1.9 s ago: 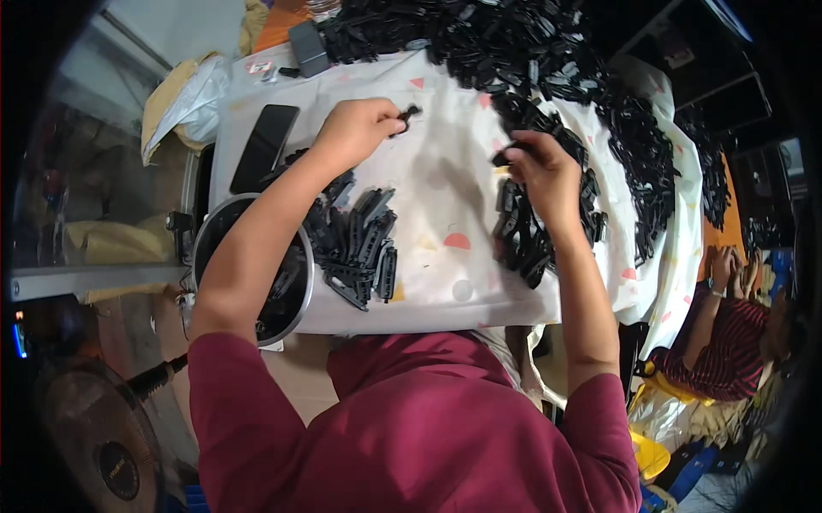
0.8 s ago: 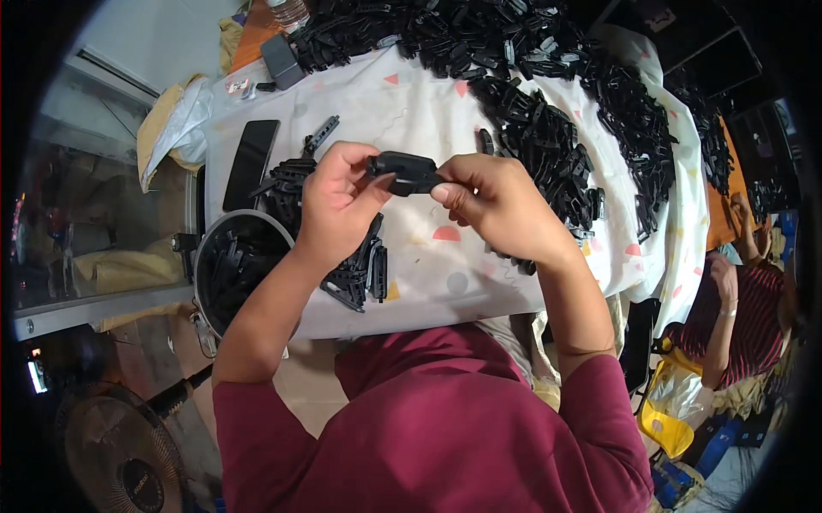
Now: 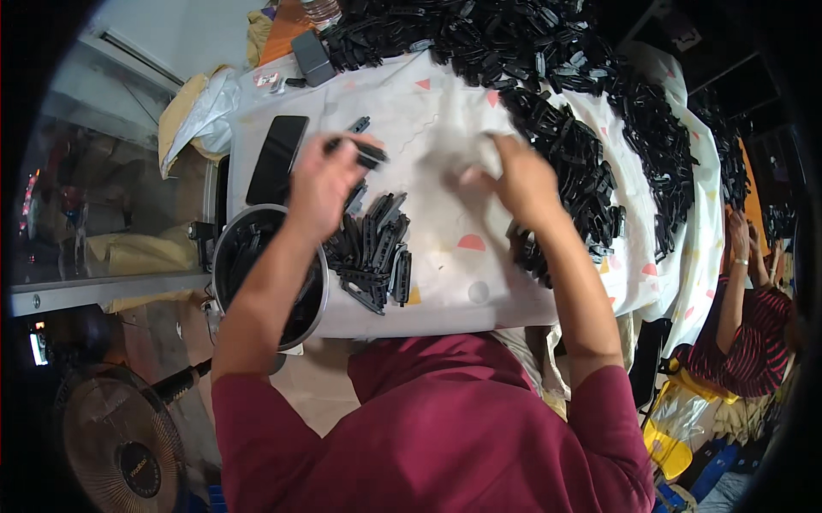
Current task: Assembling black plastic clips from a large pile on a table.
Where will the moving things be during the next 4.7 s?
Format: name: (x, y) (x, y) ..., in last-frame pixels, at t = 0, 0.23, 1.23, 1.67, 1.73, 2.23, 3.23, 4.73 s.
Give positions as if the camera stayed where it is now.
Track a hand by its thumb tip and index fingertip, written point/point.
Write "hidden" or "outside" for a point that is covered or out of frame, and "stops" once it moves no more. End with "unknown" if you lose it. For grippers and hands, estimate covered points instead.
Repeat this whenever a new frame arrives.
black plastic clip lever: (360, 149) (368, 149) (417, 155) (401, 181) (385, 169) (396, 173) (424, 186) hidden
black plastic clip lever: (357, 127) (354, 130) (468, 163) (434, 180) (420, 169) hidden hidden hidden
short black clip piece: hidden hidden (452, 187) (441, 190) (425, 177) hidden hidden hidden
black plastic clip lever: hidden hidden hidden hidden hidden (335, 136) (458, 136) (246, 262)
short black clip piece: hidden hidden hidden hidden hidden (515, 122) (468, 147) hidden
short black clip piece: hidden hidden hidden hidden hidden hidden (499, 225) (491, 207)
left hand: (351, 148)/(358, 137) (348, 123)/(335, 121) (461, 165)/(452, 162) (423, 208)/(421, 175) (404, 190)/(402, 156) (340, 151)/(324, 141) (437, 126)/(443, 143) (263, 271)/(247, 251)
right hand: (474, 173)/(486, 151) (495, 155)/(505, 141) (472, 194)/(478, 181) (446, 210)/(453, 166) (466, 172)/(473, 130) (512, 129)/(510, 115) (485, 157)/(480, 131) (485, 224)/(501, 204)

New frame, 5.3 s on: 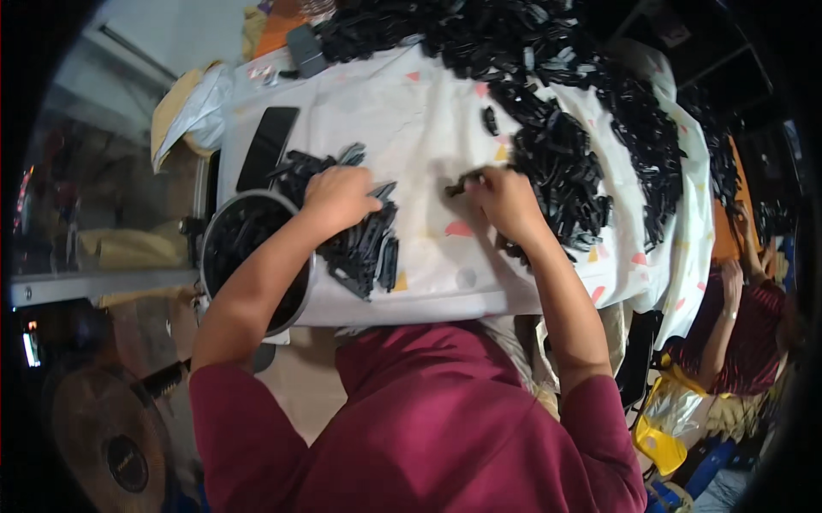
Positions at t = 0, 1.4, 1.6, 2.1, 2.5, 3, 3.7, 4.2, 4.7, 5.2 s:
black plastic clip lever: (381, 192) (465, 189) (463, 202) (451, 200) (428, 181) (415, 127) (430, 183) (381, 147) (413, 131) (419, 157)
short black clip piece: (462, 185) (456, 219) (461, 224) (451, 216) hidden hidden hidden hidden hidden hidden
black plastic clip lever: hidden (388, 134) (388, 134) (388, 134) (388, 134) (452, 142) (483, 172) hidden hidden hidden
short black clip piece: (489, 121) (489, 121) (489, 121) (489, 121) (489, 121) (494, 162) (486, 196) hidden hidden hidden
black plastic clip lever: hidden hidden hidden hidden hidden hidden (390, 128) (423, 137) (446, 145) (473, 162)
short black clip piece: hidden hidden hidden hidden hidden hidden hidden (527, 157) (476, 171) (471, 188)
left hand: (375, 204)/(362, 196) (460, 247)/(455, 182) (462, 252)/(461, 189) (447, 235)/(445, 199) (435, 189)/(426, 168) (451, 141)/(451, 146) (472, 199)/(467, 177) (393, 172)/(391, 141) (436, 161)/(429, 152) (458, 197)/(451, 169)
right hand: (477, 184)/(481, 175) (470, 226)/(491, 216) (476, 227)/(498, 215) (467, 230)/(476, 197) (483, 206)/(496, 182) (506, 168)/(499, 159) (490, 207)/(496, 191) (513, 179)/(530, 162) (498, 179)/(495, 159) (480, 200)/(492, 185)

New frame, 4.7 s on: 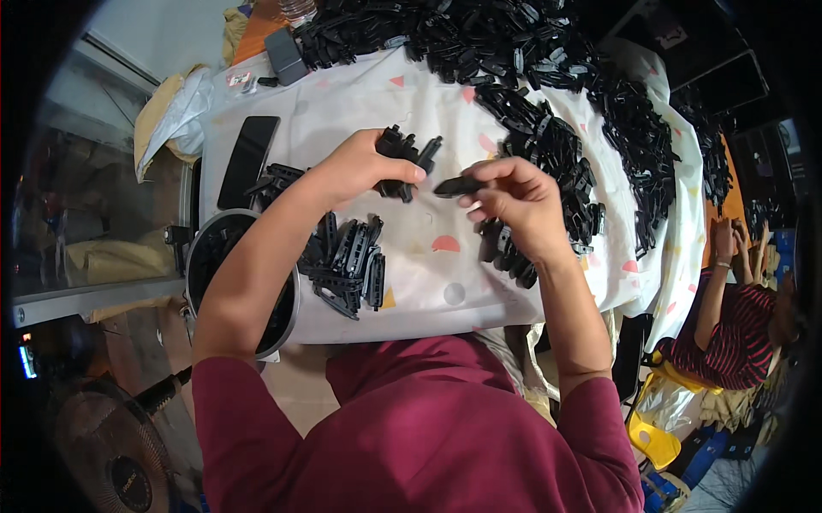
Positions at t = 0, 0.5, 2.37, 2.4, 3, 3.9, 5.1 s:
black plastic clip lever: (390, 145) (396, 181) hidden hidden hidden hidden hidden
black plastic clip lever: (425, 158) (453, 184) hidden hidden hidden hidden hidden
short black clip piece: (457, 187) (452, 212) hidden hidden hidden hidden hidden
black plastic clip lever: hidden hidden hidden hidden (402, 188) (331, 148) (368, 171)
left hand: (415, 177)/(408, 166) (439, 223)/(431, 190) (288, 218)/(280, 202) (302, 204)/(296, 194) (390, 188)/(399, 188) (337, 172)/(333, 146) (402, 151)/(440, 151)
right hand: (481, 194)/(477, 173) (461, 223)/(474, 209) (521, 175)/(526, 157) (521, 170)/(524, 151) (430, 223)/(425, 212) (489, 209)/(505, 174) (463, 217)/(476, 198)

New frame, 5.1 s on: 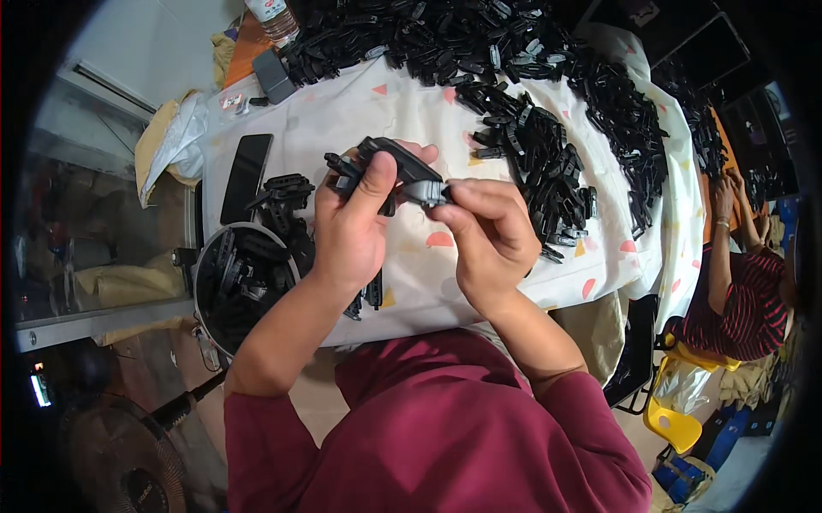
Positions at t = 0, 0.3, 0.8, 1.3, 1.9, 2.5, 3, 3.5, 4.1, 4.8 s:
black plastic clip lever: (347, 173) (354, 201) (335, 238) (362, 253) hidden hidden hidden hidden hidden hidden
black plastic clip lever: (401, 158) (402, 164) (417, 188) (416, 205) hidden hidden hidden hidden hidden hidden
short black clip piece: (426, 192) (412, 196) (424, 218) (423, 223) hidden hidden hidden hidden hidden hidden
black plastic clip lever: hidden hidden hidden hidden hidden (339, 171) (412, 178) (395, 213) (294, 143) (352, 159)
short black clip piece: hidden hidden hidden hidden (487, 144) (459, 159) (407, 207) (400, 221) hidden hidden
black plastic clip lever: hidden hidden hidden hidden hidden hidden hidden hidden (319, 139) (410, 166)
short black clip piece: hidden hidden hidden hidden hidden (447, 128) (447, 128) (447, 128) (448, 120) (409, 188)
left hand: (374, 151)/(414, 149) (357, 172)/(409, 156) (378, 240)/(392, 177) (426, 244)/(406, 189) (266, 276)/(229, 243) (344, 177)/(337, 169) (404, 185)/(412, 172) (393, 236)/(389, 204) (319, 149)/(315, 150) (394, 161)/(401, 176)
right hand: (442, 208)/(451, 188) (425, 207)/(441, 183) (436, 227)/(452, 208) (423, 227)/(456, 175) (501, 154)/(486, 133) (478, 160)/(471, 148) (435, 203)/(428, 194) (408, 216)/(420, 183) (454, 134)/(456, 125) (431, 197)/(430, 166)

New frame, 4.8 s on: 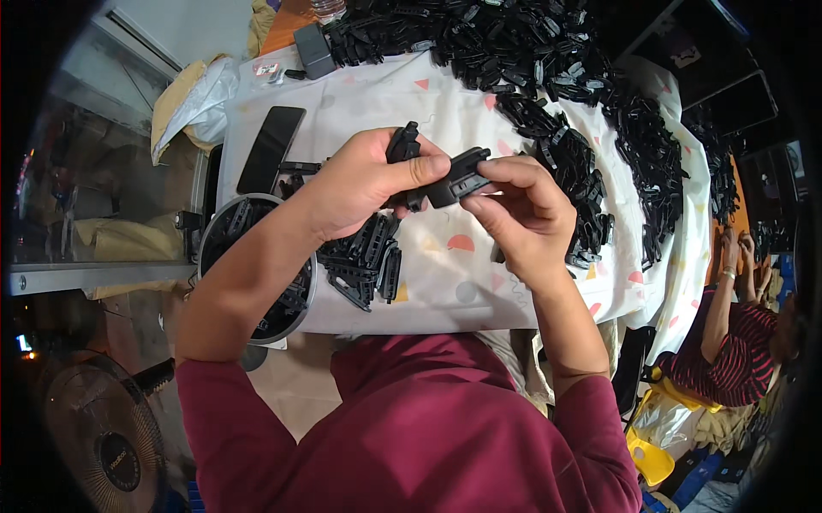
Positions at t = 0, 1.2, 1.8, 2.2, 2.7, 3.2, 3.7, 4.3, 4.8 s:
black plastic clip lever: (403, 147) (218, 237) hidden hidden hidden hidden hidden hidden hidden
black plastic clip lever: hidden hidden (312, 162) (413, 151) (409, 198) hidden hidden hidden hidden
short black clip piece: hidden (539, 160) (494, 172) (431, 179) (415, 213) hidden hidden hidden hidden
short black clip piece: (327, 173) (327, 173) (327, 173) (327, 173) (327, 173) (339, 175) (369, 193) (431, 232) (436, 237)
black plastic clip lever: hidden hidden hidden hidden hidden hidden hidden (444, 200) (429, 230)
left hand: (448, 158)/(448, 173) (238, 248)/(224, 213) (300, 168)/(300, 156) (399, 146)/(420, 128) (426, 235)/(423, 184) (229, 255)/(207, 221) (351, 198)/(337, 195) (436, 196)/(447, 192) (433, 257)/(435, 222)
right hand: (473, 199)/(480, 169) (541, 167)/(547, 158) (488, 177)/(477, 155) (439, 206)/(443, 173) (428, 224)/(446, 176) (354, 164)/(341, 153) (492, 178)/(505, 165) (466, 228)/(455, 206) (445, 236)/(462, 192)

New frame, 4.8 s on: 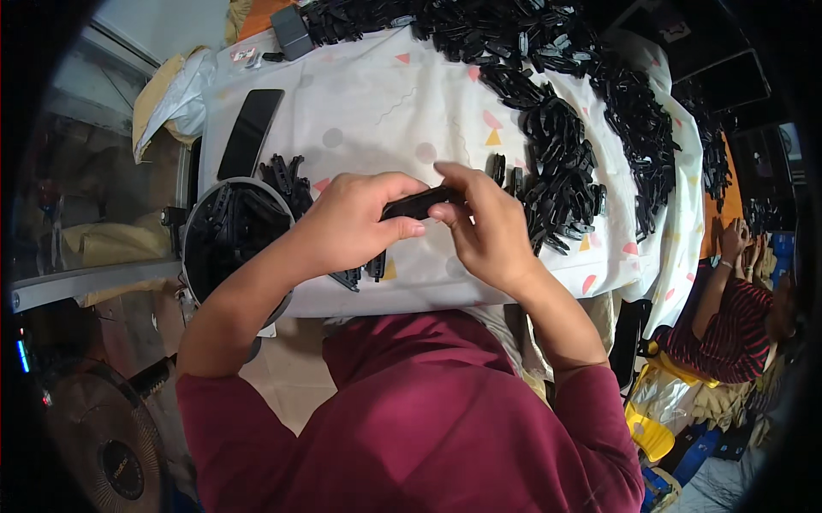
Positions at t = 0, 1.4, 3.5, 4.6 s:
black plastic clip lever: (416, 201) (407, 166) hidden hidden
short black clip piece: (496, 169) (439, 216) hidden hidden
left hand: (421, 229)/(422, 194) (435, 192)/(436, 187) (394, 205)/(386, 173) (348, 207)/(334, 203)
right hand: (433, 207)/(449, 159) (460, 223)/(467, 206) (460, 220)/(458, 196) (490, 204)/(503, 200)

